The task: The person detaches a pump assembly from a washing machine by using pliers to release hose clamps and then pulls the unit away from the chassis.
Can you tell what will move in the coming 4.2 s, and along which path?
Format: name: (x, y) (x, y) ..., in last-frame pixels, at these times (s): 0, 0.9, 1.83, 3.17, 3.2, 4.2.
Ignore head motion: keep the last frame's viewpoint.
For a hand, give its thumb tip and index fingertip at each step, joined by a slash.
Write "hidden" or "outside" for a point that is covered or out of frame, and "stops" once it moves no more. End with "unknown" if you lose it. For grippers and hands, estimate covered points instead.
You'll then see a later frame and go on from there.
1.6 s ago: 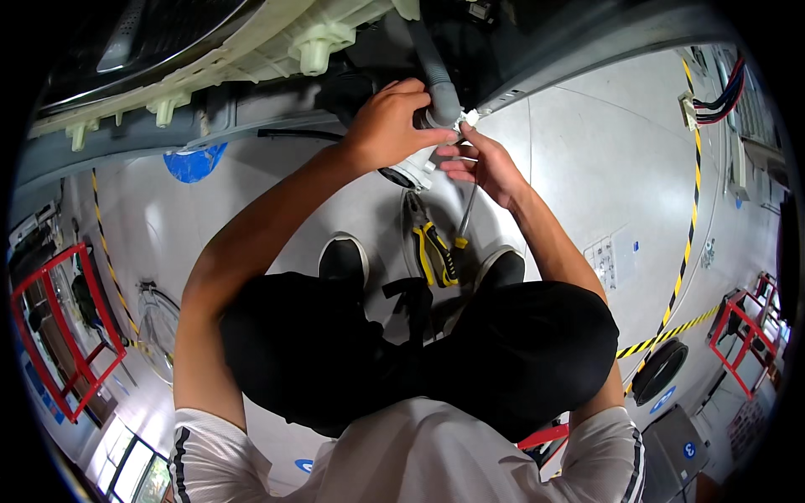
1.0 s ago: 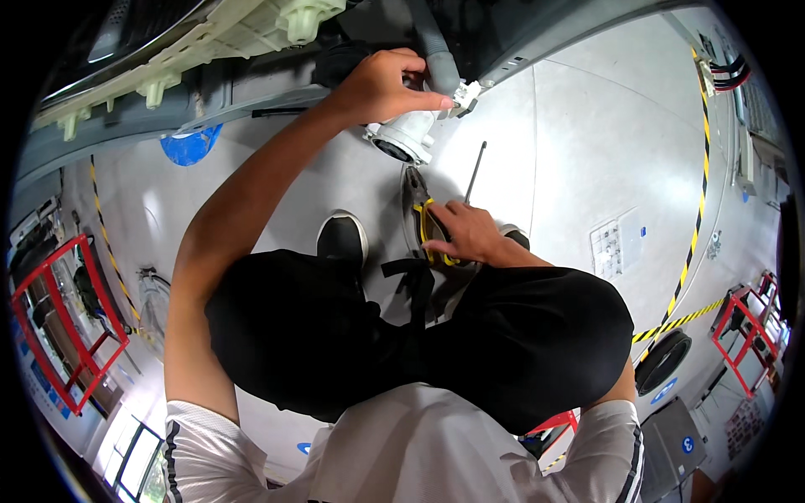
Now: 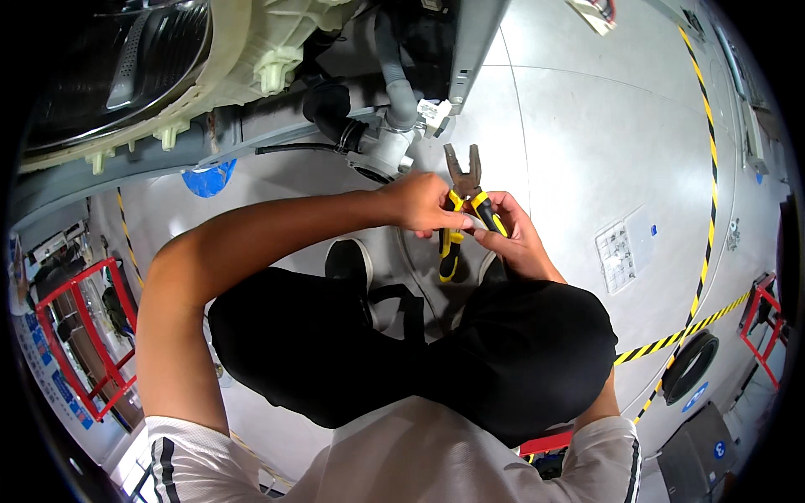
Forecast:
yellow and black pliers: (467, 201) (469, 185) (479, 147) (490, 155) (489, 151) (476, 132)
left hand: (468, 228)/(439, 222) (462, 198)/(456, 201) (394, 145)/(365, 123) (475, 175)/(481, 187) (474, 173)/(481, 184) (488, 143)/(502, 145)
right hand: (478, 233)/(477, 200) (478, 238)/(479, 223) (476, 192)/(472, 166) (486, 224)/(491, 181) (487, 220)/(492, 177) (505, 182)/(487, 102)

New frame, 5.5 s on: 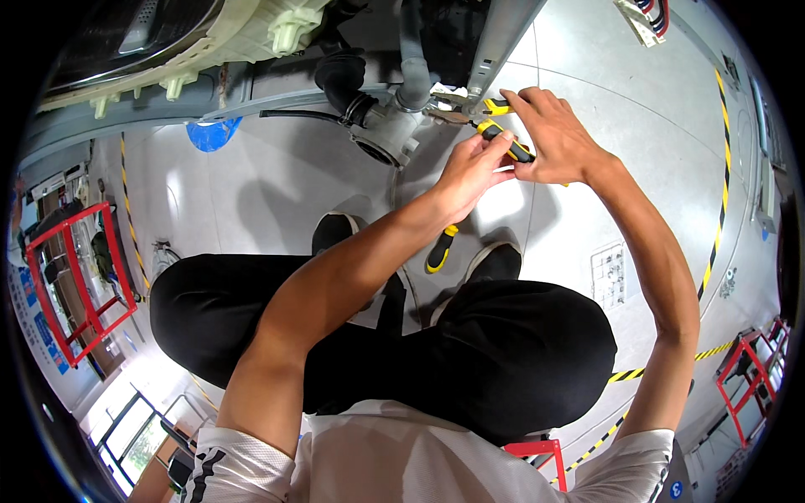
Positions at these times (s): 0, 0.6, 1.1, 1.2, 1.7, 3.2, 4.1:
yellow and black pliers: (487, 121) (487, 118) (487, 118) (487, 118) (485, 117) (494, 151) (492, 151)
left hand: (507, 133)/(515, 141) (508, 130)/(512, 143) (509, 131)/(510, 145) (510, 131)/(510, 145) (489, 174)/(459, 175) (410, 128)/(401, 95) (409, 120)/(398, 93)
right hand: (520, 163)/(508, 92) (508, 144)/(506, 97) (506, 147)/(503, 102) (505, 146)/(504, 102) (510, 149)/(503, 105) (506, 188)/(512, 150) (500, 181)/(502, 146)

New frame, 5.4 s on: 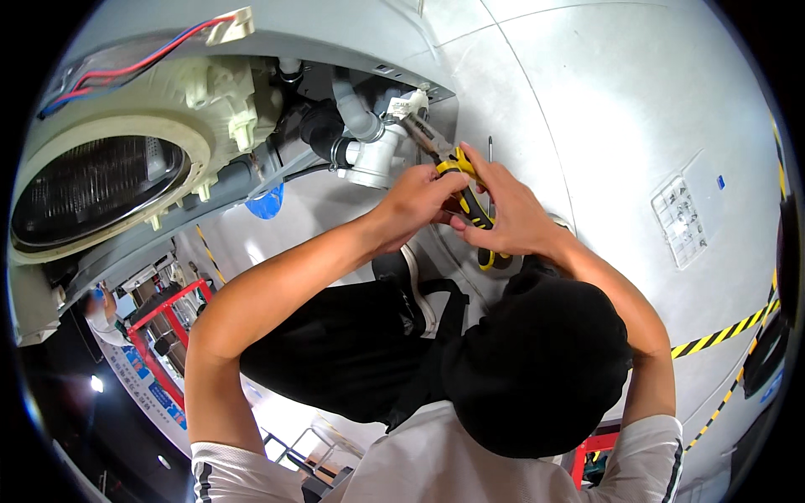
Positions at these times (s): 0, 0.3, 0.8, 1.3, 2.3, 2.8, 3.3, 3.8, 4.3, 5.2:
yellow and black pliers: (455, 167) (453, 160) (449, 124) (442, 115) (442, 104) (443, 100) (441, 99) (441, 102) (430, 104) (434, 101)
left hand: (467, 177)/(475, 189) (460, 170)/(473, 182) (464, 133)/(479, 142) (454, 125)/(467, 129) (455, 102)/(471, 103) (450, 100)/(469, 101) (449, 100)/(468, 96) (445, 101)/(469, 96) (442, 102)/(466, 93) (435, 97)/(462, 90)
right hand: (461, 230)/(465, 144) (473, 233)/(468, 134) (490, 187)/(468, 91) (489, 157)/(452, 80) (492, 137)/(444, 64) (492, 129)/(468, 70) (492, 118)/(461, 64) (492, 118)/(452, 69) (474, 116)/(452, 76) (474, 120)/(458, 83)

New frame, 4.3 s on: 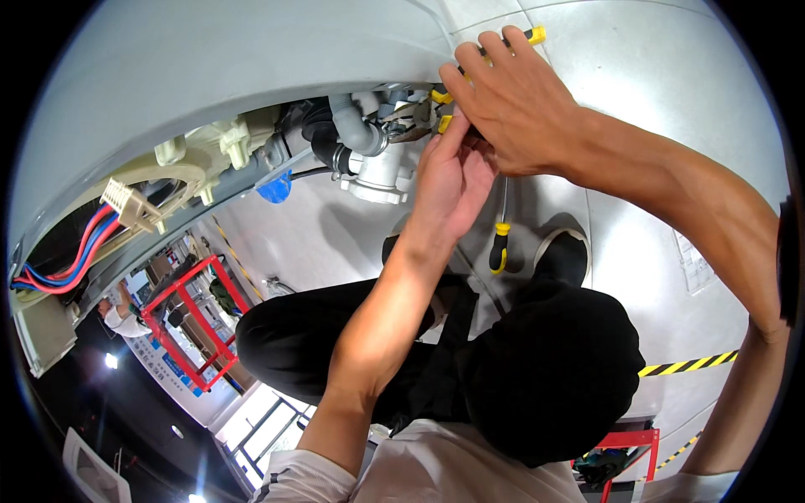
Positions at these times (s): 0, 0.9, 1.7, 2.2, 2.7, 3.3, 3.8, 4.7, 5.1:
yellow and black pliers: (443, 111) (447, 106) (461, 115) (473, 116) (469, 116) (477, 135) (476, 145) (513, 201) (501, 189)
white drain pump assembly: (380, 169) (380, 169) (380, 169) (387, 166) (385, 166) (390, 158) (398, 158) (339, 175) (342, 173)
left hand: (456, 110)/(484, 98) (448, 104)/(480, 94) (369, 225)/(362, 188) (381, 192)/(365, 130) (395, 196)/(361, 130) (405, 181)/(367, 128) (389, 142)/(371, 118) (336, 152)/(337, 127) (339, 152)/(338, 129)
right hand: (493, 125)/(469, 78) (492, 128)/(476, 86) (501, 129)/(486, 92) (514, 133)/(495, 91) (514, 144)/(498, 88) (503, 181)/(521, 124) (491, 195)/(520, 154) (515, 231)/(523, 219) (497, 219)/(520, 196)

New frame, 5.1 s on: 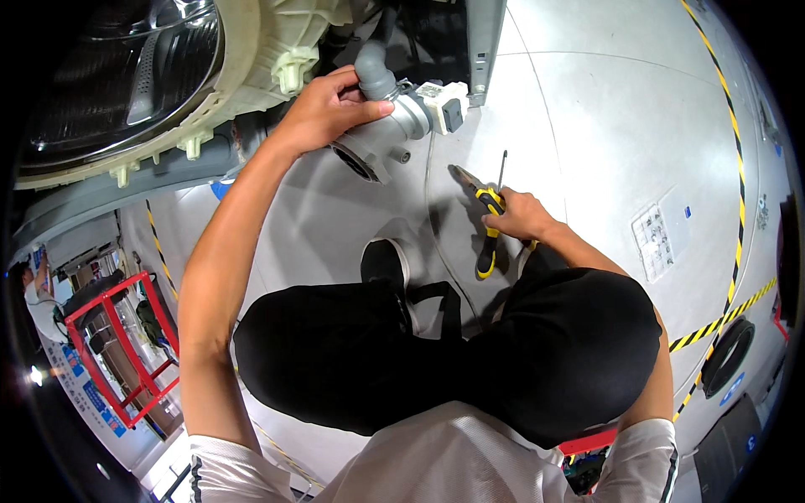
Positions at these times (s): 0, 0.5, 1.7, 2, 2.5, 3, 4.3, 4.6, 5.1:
yellow and black pliers: (488, 197) (484, 186) (481, 196) (481, 196) (481, 196) (481, 196) (545, 202) (544, 202) (527, 179)
white drain pump assembly: (395, 130) (411, 139) (431, 137) (434, 137) (435, 138) (434, 131) (392, 132) (394, 130) (400, 135)
left hand: (395, 110)/(386, 97) (418, 121)/(393, 110) (437, 130)/(425, 99) (439, 133)/(429, 104) (440, 136)/(431, 112) (451, 136)/(423, 105) (369, 85)/(373, 89) (375, 86)/(377, 89) (389, 89)/(387, 92)
right hand: (488, 221)/(504, 206) (494, 209)/(504, 182) (429, 110)/(482, 118) (433, 108)/(483, 124) (431, 105)/(491, 121) (478, 163)/(513, 169) (549, 208)/(530, 201) (541, 211)/(530, 205) (545, 185)/(515, 186)

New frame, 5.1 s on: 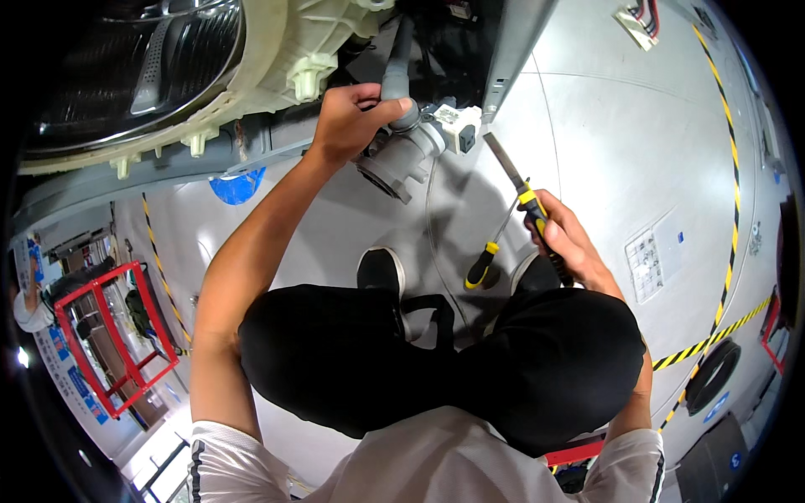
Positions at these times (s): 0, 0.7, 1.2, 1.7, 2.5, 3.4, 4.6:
yellow and black pliers: (531, 204) (523, 181) (518, 176) (519, 212) (490, 121) (474, 118) (517, 140)
white drain pump assembly: (410, 150) (421, 159) (432, 161) (418, 162) stops
left hand: (404, 103)/(400, 105) (438, 123)/(421, 116) (440, 142)/(412, 128) (504, 209)/(528, 188) (468, 51)/(453, 54) (503, 150)/outside (517, 162)/outside
right hand: (549, 213)/(517, 208) (531, 169)/(516, 186) (523, 178)/(529, 193) (502, 188)/(500, 204) (529, 165)/(507, 153) (497, 161)/(490, 148) (459, 172)/(489, 41)

